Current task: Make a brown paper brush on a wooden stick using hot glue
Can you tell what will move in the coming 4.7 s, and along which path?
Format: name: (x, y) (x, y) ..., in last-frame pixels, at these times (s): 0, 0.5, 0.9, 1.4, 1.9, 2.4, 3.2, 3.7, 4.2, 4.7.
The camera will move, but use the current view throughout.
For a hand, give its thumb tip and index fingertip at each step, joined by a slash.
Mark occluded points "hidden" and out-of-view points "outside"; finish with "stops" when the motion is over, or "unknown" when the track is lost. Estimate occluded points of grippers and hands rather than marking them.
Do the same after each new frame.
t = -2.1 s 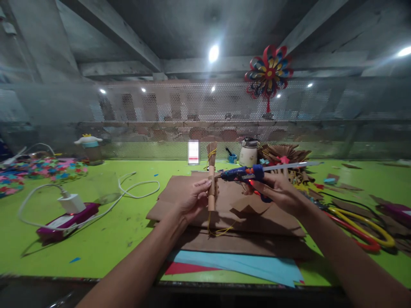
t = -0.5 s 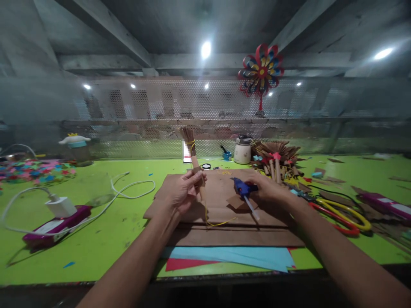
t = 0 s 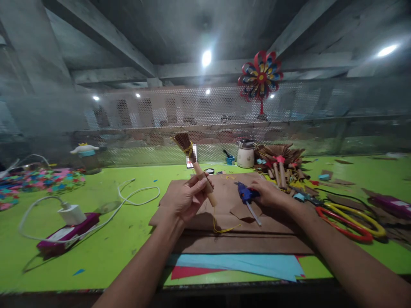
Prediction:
brown paper brush with wooden handle and yellow string: (198, 169) (200, 170) (196, 170) (194, 173) (196, 176) (197, 176) (201, 179) (200, 178) (200, 179) (205, 181)
blue hot glue gun: (246, 194) (255, 197) stops
left hand: (205, 181)/(207, 176) (209, 183)/(208, 177) (208, 184)/(208, 178) (210, 181)/(210, 176) (208, 181)/(209, 179) (208, 183)/(207, 183) (211, 184)/(214, 185) (211, 184)/(213, 185) (210, 184)/(214, 186) (215, 187)/(218, 187)
right hand: (255, 197)/(248, 194) (215, 198)/(213, 194) (210, 192)/(210, 191) (213, 194)/(210, 186) (215, 193)/(215, 192) (211, 197)/(212, 196) (213, 201)/(211, 197) (212, 198)/(216, 199) (211, 198)/(219, 198) (213, 196)/(206, 194)

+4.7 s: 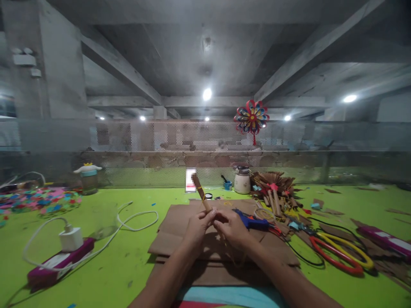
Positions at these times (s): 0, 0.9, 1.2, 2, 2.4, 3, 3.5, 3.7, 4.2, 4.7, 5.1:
brown paper brush with wooden handle and yellow string: (207, 206) (203, 203) (203, 203) (209, 200) (211, 206) (210, 230) (222, 207) (221, 207) (216, 217) (224, 223) (221, 214)
left hand: (217, 212)/(219, 212) (212, 209)/(215, 209) (212, 209)/(215, 209) (214, 215)/(214, 205) (182, 201)/(181, 200) (88, 212)/(96, 208) outside/(6, 295) outside (171, 261)/(180, 251) (94, 278)/(104, 280) outside
right hand: (214, 222)/(208, 219) (211, 223)/(212, 228) (210, 223)/(211, 227) (216, 220)/(217, 206) (221, 222)/(217, 204) (241, 235)/(224, 220) (250, 210)/(238, 194) (250, 210)/(238, 193) (251, 217)/(236, 200) (257, 218)/(240, 203) (255, 216)/(242, 196)

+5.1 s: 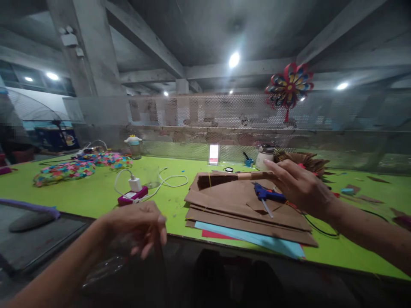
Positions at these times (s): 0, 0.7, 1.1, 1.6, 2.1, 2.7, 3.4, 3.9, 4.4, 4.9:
brown paper brush with wooden handle and yellow string: (243, 176) (258, 173) (254, 173) (247, 173) (244, 176) (249, 177) (259, 175) (248, 175) (231, 172) (232, 187)
left hand: (165, 218)/(164, 243) (151, 236)/(159, 243) (148, 211)/(149, 210) (220, 178)/(219, 163) unknown
right hand: (274, 181)/(265, 162) (288, 183)/(277, 161) (283, 186)/(273, 161) (271, 191)/(264, 167) (258, 203)/(253, 179) (263, 204)/(259, 181) (269, 200)/(268, 179) (254, 206)/(262, 179) (240, 210)/(246, 182) (242, 176)/(236, 161)

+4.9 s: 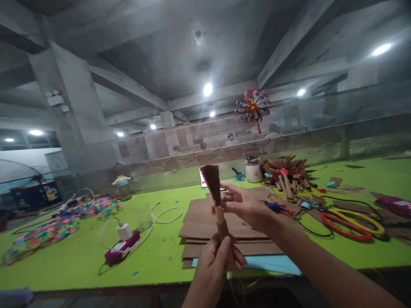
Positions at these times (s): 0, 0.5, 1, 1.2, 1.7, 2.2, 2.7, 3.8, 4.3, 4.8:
brown paper brush with wooden handle and yellow string: (219, 214) (203, 209) (202, 211) (202, 214) (204, 215) (207, 211) (210, 225) (222, 220) (217, 217) (217, 218)
left hand: (231, 236)/(236, 243) (217, 228)/(223, 225) (215, 230)/(225, 225) (216, 232)/(226, 226) (223, 239)/(228, 234) (219, 250)/(223, 244) (216, 246)/(231, 227) (230, 221)/(232, 234) (226, 210)/(228, 224) (222, 224)/(225, 227)
right hand: (222, 202)/(217, 187) (229, 236)/(222, 239) (220, 254)/(218, 249) (222, 251)/(219, 249) (220, 246)/(215, 250) (221, 245)/(224, 257) (234, 250)/(241, 265) (236, 228)/(238, 230) (232, 213)/(239, 225) (232, 215)/(243, 223)

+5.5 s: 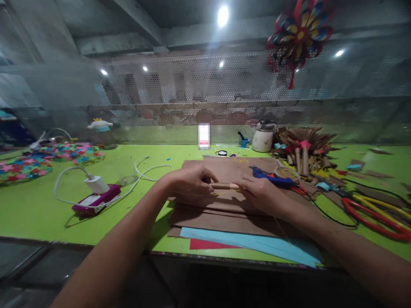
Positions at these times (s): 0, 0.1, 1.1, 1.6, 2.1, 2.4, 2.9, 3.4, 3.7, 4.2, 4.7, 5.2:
brown paper brush with wooden handle and yellow string: (213, 185) (212, 182) (217, 182) (222, 170) (225, 154) (220, 161) (214, 166) (214, 166) (216, 167) (206, 163) (218, 168) (219, 169)
left hand: (211, 191)/(216, 188) (212, 189)/(214, 188) (221, 191)/(222, 181) (218, 177)/(230, 163) (198, 167)/(195, 166) (219, 158)/(224, 154) (221, 166)/(220, 168) (222, 166)/(224, 164) (226, 168)/(224, 168) (214, 162)/(212, 161) (228, 169)/(229, 169) (230, 171)/(230, 171)
right hand: (240, 189)/(235, 187) (240, 191)/(235, 186) (256, 169)/(253, 163) (240, 183)/(242, 192) (243, 176)/(241, 183) (238, 183)/(237, 190) (245, 182)/(241, 186) (243, 182)/(238, 182) (247, 183)/(239, 187) (239, 222)/(243, 228) (246, 186)/(240, 184) (248, 184)/(245, 192)

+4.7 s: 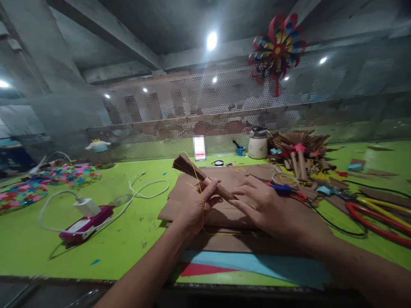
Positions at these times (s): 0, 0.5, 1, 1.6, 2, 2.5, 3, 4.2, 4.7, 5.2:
brown paper brush with wooden handle and yellow string: (208, 182) (209, 184) (210, 184) (210, 184) (205, 182) (205, 184) (207, 182) (218, 189) (223, 193) (221, 192)
left hand: (218, 183)/(220, 183) (220, 185)/(221, 185) (221, 185)/(221, 186) (220, 186)/(222, 182) (213, 182)/(214, 182) (213, 181)/(214, 184) (215, 182)/(218, 178) (228, 192)/(230, 195) unknown
right hand: (237, 200)/(231, 199) (240, 198)/(238, 206) (243, 196)/(242, 207) (244, 193)/(239, 197) (242, 195)/(244, 202) (243, 188)/(248, 197) (245, 184)/(251, 195) (241, 194)/(238, 200) (239, 201)/(238, 206) (239, 199)/(237, 204)

